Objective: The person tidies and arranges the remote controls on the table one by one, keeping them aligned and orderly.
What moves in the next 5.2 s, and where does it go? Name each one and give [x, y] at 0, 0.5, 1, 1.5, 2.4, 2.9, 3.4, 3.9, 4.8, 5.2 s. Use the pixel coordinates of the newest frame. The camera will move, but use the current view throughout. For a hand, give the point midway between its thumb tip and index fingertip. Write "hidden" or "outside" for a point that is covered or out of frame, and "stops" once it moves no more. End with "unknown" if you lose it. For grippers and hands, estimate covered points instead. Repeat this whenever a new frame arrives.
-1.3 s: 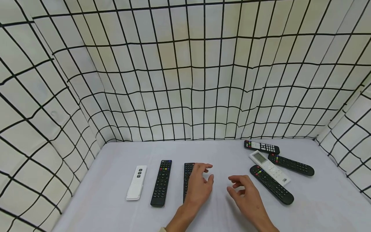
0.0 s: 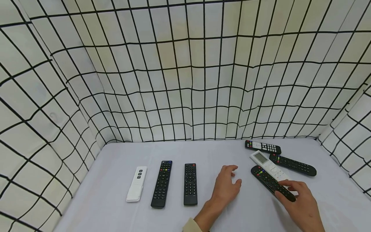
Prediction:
black rounded remote with colored buttons: [272, 184] [272, 184] [273, 184] [272, 184] [260, 184] [254, 184] [248, 185] [243, 185] [232, 186] [228, 185]
left hand: [232, 173] [241, 173] [249, 173] [249, 172] [244, 169] [237, 169] [231, 170] [228, 169] [218, 170] [215, 169]
right hand: [269, 187] [275, 193] [277, 195] [275, 195] [260, 195] [252, 196] [244, 197] [239, 197] [227, 197] [223, 197]

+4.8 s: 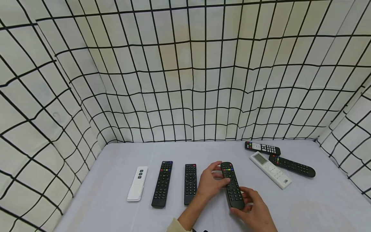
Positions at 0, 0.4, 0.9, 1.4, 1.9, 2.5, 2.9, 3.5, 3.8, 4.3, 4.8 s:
black rounded remote with colored buttons: [232, 185] [229, 185] [222, 184] stops
left hand: [218, 170] [215, 170] [210, 170] [208, 170] [207, 172] [207, 172] [207, 170] [220, 163] [232, 165] [244, 166] [244, 166]
right hand: [227, 197] [223, 197] [217, 195] [214, 194] [213, 195] [211, 196] [212, 194] [235, 185] [255, 183] [273, 184] [278, 184]

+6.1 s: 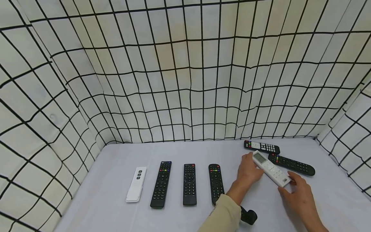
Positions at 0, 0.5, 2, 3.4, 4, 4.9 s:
white remote with display: [271, 168] [270, 169] [264, 177] [249, 182] stops
left hand: [249, 161] [249, 159] [247, 164] [233, 167] [231, 169] [241, 161]
right hand: [277, 179] [276, 179] [263, 189] [244, 196] [242, 198] [264, 183]

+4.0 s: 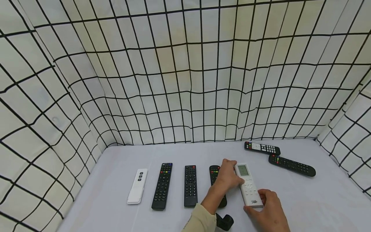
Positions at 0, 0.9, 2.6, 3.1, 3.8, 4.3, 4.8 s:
black rounded remote with colored buttons: [292, 166] [292, 166] [292, 166] [294, 166] [291, 170] [288, 172] [285, 175]
left hand: [232, 170] [241, 162] unknown
right hand: [243, 199] [265, 184] [301, 170] [301, 169] [301, 177] [294, 182] [288, 186]

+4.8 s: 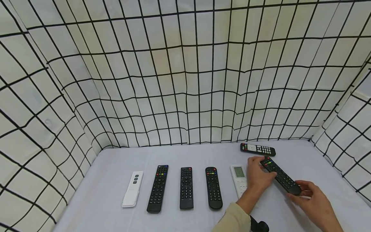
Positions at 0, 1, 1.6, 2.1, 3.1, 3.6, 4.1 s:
black rounded remote with colored buttons: [281, 176] [274, 183] stops
left hand: [264, 165] [260, 170] [259, 172] [259, 170] [241, 150] unknown
right hand: [283, 187] [275, 196] [274, 197] [275, 192] [269, 156] [267, 153] [265, 153]

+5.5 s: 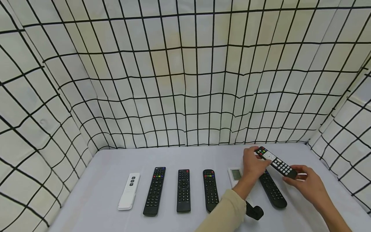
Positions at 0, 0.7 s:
black remote with white buttons: [276, 162] [287, 172]
left hand: [257, 154] [269, 160]
right hand: [279, 171] [288, 182]

